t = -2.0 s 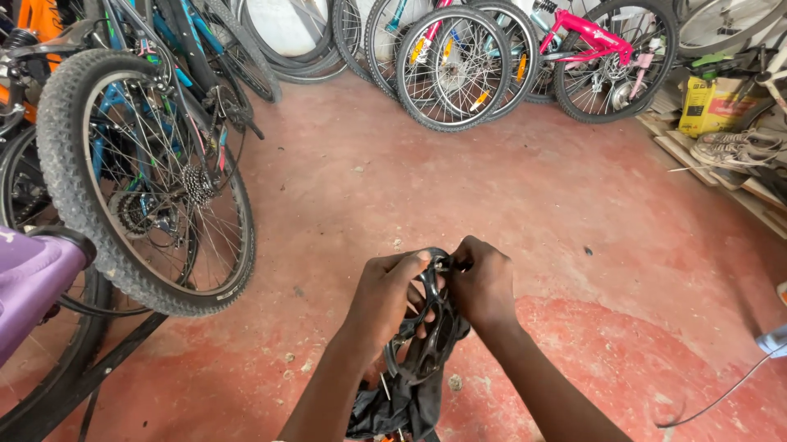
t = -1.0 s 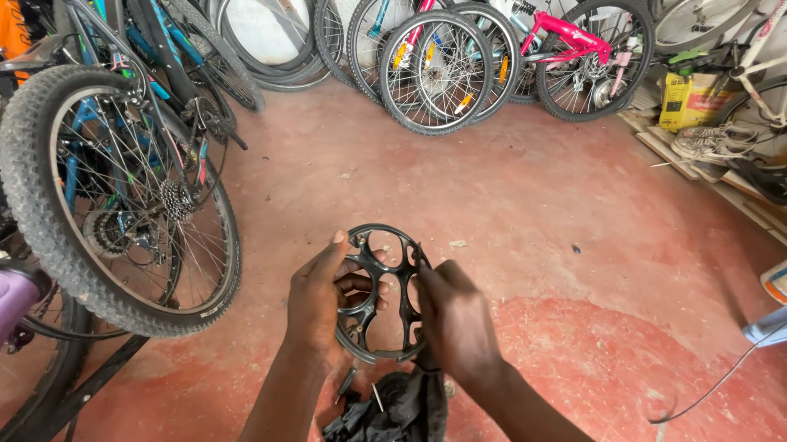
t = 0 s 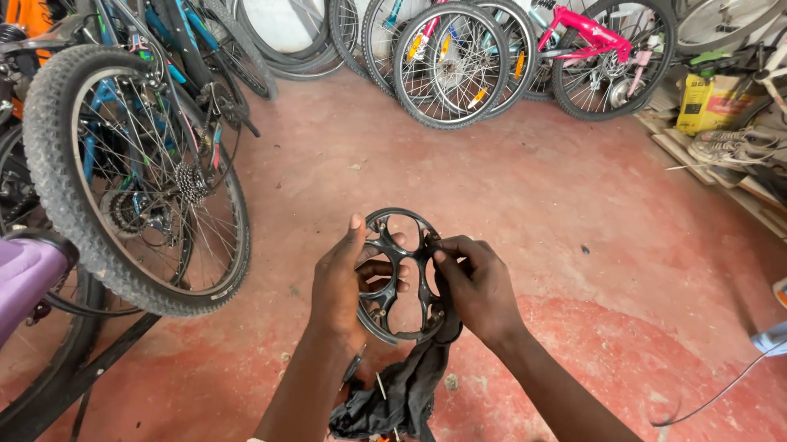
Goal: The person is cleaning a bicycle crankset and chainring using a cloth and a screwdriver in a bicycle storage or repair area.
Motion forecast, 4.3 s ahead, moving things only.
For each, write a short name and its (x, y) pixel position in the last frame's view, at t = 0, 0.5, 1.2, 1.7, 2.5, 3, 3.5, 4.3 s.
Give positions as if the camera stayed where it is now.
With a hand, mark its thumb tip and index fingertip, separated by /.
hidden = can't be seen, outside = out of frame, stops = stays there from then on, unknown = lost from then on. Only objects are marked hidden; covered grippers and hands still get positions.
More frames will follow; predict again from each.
black chainring guard: (400, 275) (402, 280) (408, 313) (410, 309) (401, 311) (397, 309) (412, 312) (420, 305)
black cloth: (414, 368) (427, 366) (401, 392) (391, 394) (400, 394) (393, 394) (401, 393) (413, 379)
left hand: (357, 223)/(381, 233) (355, 228)/(371, 234) (378, 239)/(385, 269) (377, 238)/(389, 261) (382, 240)/(396, 260) (382, 241)/(398, 259) (401, 248)/(422, 256) (406, 257)/(422, 239)
right hand: (439, 258)/(433, 254) (442, 252)/(443, 246) (427, 266)/(417, 252) (442, 244)/(442, 233) (411, 276)/(405, 266) (417, 272)/(410, 266) (430, 269)/(429, 269) (427, 269)/(421, 268)

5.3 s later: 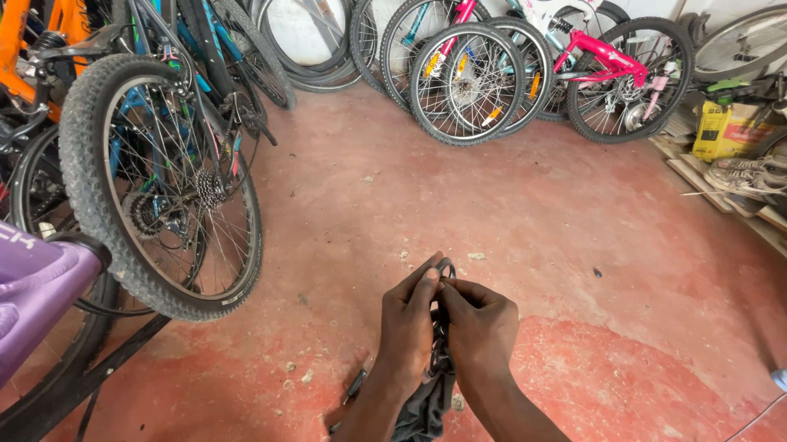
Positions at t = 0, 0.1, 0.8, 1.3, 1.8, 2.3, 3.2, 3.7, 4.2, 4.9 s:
black chainring guard: (440, 322) (443, 319) (436, 322) (424, 330) (414, 325) (419, 319) (434, 328) (438, 330) (431, 335) (427, 341)
black cloth: (427, 395) (432, 390) (426, 402) (423, 414) (417, 415) (429, 402) (435, 410) (432, 412) (432, 419) (429, 421)
left hand: (434, 280)/(444, 260) (432, 280)/(442, 262) (420, 277)/(431, 262) (414, 274)/(429, 260) (403, 273)/(421, 257) (389, 269)/(400, 254) (408, 276)/(433, 288) (412, 278)/(434, 285) (408, 269)/(427, 279) (414, 267)/(420, 277)
right hand: (446, 286)/(439, 289) (444, 285)/(439, 290) (438, 289)/(429, 285) (429, 287)/(430, 280) (417, 291)/(414, 283) (429, 276)/(430, 275) (438, 277)/(440, 285) (450, 273)/(444, 276) (449, 278)/(453, 274) (441, 287)/(441, 282)

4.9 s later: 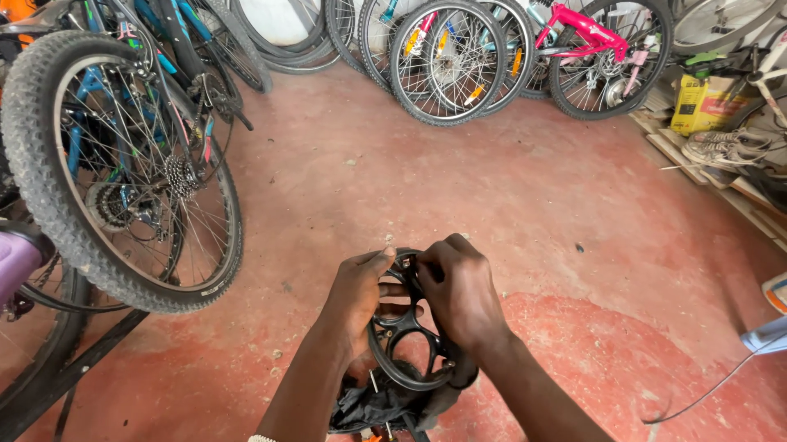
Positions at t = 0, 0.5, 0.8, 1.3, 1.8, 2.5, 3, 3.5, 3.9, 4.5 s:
black chainring guard: (409, 319) (399, 325) (406, 319) (413, 304) (392, 307) (403, 299) (401, 302) (411, 302) (408, 296) (401, 294)
black cloth: (412, 398) (426, 377) (425, 377) (426, 381) (409, 389) (440, 355) (417, 386) (411, 392) (408, 388) (402, 389)
left hand: (395, 245)/(402, 255) (400, 252)/(404, 265) (407, 257)/(412, 254) (366, 243)/(387, 253) (372, 251)/(399, 255) (366, 247)/(388, 241) (382, 248)/(396, 246) (392, 253)/(407, 247) (382, 242)/(400, 241) (375, 240)/(390, 240)
right hand: (423, 265)/(422, 260) (425, 275)/(428, 272) (424, 266)/(430, 266) (429, 256)/(432, 258) (391, 284)/(381, 272) (484, 236)/(477, 232) (429, 284)/(413, 273) (434, 284)/(425, 281) (425, 292)/(413, 275) (420, 282)/(412, 266)

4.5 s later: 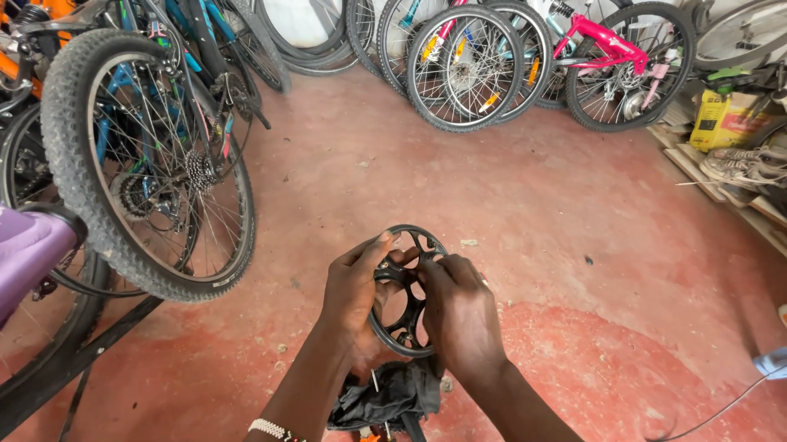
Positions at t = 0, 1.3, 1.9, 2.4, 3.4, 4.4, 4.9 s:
black chainring guard: (408, 292) (413, 289) (424, 311) (416, 322) (411, 334) (404, 343) (407, 323)
black cloth: (406, 386) (418, 376) (413, 387) (436, 395) (455, 384) (457, 363) (452, 356)
left hand: (384, 239)/(398, 239) (411, 273)/(406, 239) (419, 295)/(431, 254) (409, 280)/(429, 265) (414, 270)/(429, 273) (407, 260)/(416, 281) (396, 253)/(410, 267)
right hand: (427, 282)/(419, 265) (433, 259)/(429, 252) (438, 267)/(443, 249) (439, 267)/(435, 262) (436, 274)/(443, 269) (423, 287)/(424, 277) (424, 268)/(450, 259)

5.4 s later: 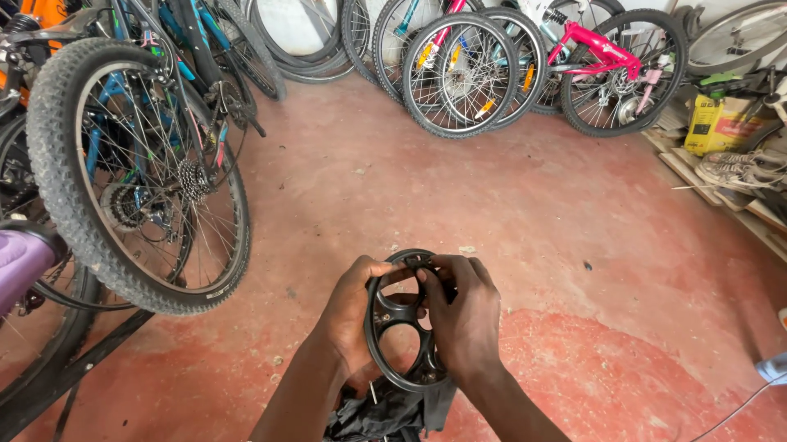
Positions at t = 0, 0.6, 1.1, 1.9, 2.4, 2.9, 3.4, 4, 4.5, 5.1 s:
black chainring guard: (409, 319) (411, 315) (409, 326) (403, 327) (402, 329) (403, 332) (409, 322) (416, 316) (396, 294) (405, 316)
left hand: (383, 263)/(420, 269) (380, 261)/(413, 268) (389, 268)/(408, 285) (382, 265)/(403, 283) (381, 266)/(400, 288) (388, 274)/(402, 287) (385, 272)/(408, 269) (386, 249)/(410, 256) (359, 242)/(388, 245) (380, 251)/(412, 262)
right hand: (425, 275)/(432, 267) (423, 278)/(423, 271) (407, 286)/(402, 274) (404, 291)/(402, 282) (401, 292)/(399, 279) (407, 292)/(399, 278) (423, 269)/(426, 269) (417, 283)/(416, 273) (405, 293)/(396, 279) (408, 286)/(405, 274)

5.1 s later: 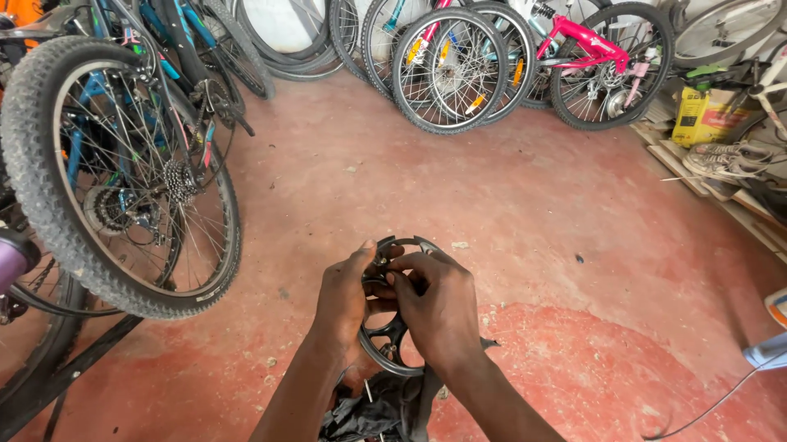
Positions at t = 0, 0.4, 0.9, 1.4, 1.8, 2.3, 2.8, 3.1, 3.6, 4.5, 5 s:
black chainring guard: (395, 309) (395, 313) (405, 311) (401, 309) (405, 305) (411, 318) (403, 299) (400, 295) (403, 304) (377, 287) (378, 282)
black cloth: (406, 395) (410, 397) (415, 389) (423, 378) (443, 353) (422, 397) (435, 346) (451, 338) (415, 389) (410, 343) (436, 319)
left hand: (369, 245)/(401, 256) (377, 247)/(400, 266) (391, 248)/(407, 255) (389, 246)/(395, 248) (373, 244)/(392, 263) (397, 257)/(417, 277) (368, 259)/(385, 254) (367, 246)/(380, 252) (384, 256)/(400, 255) (369, 253)/(365, 253) (372, 245)/(363, 254)
right hand: (397, 280)/(393, 268) (401, 272)/(402, 264) (412, 257)/(414, 257) (406, 255)/(419, 262) (479, 231)/(472, 247) (422, 260)/(424, 252) (480, 233)/(476, 236) (498, 222)/(497, 220) (413, 264)/(410, 254) (406, 293)/(409, 288) (443, 261)/(441, 258)

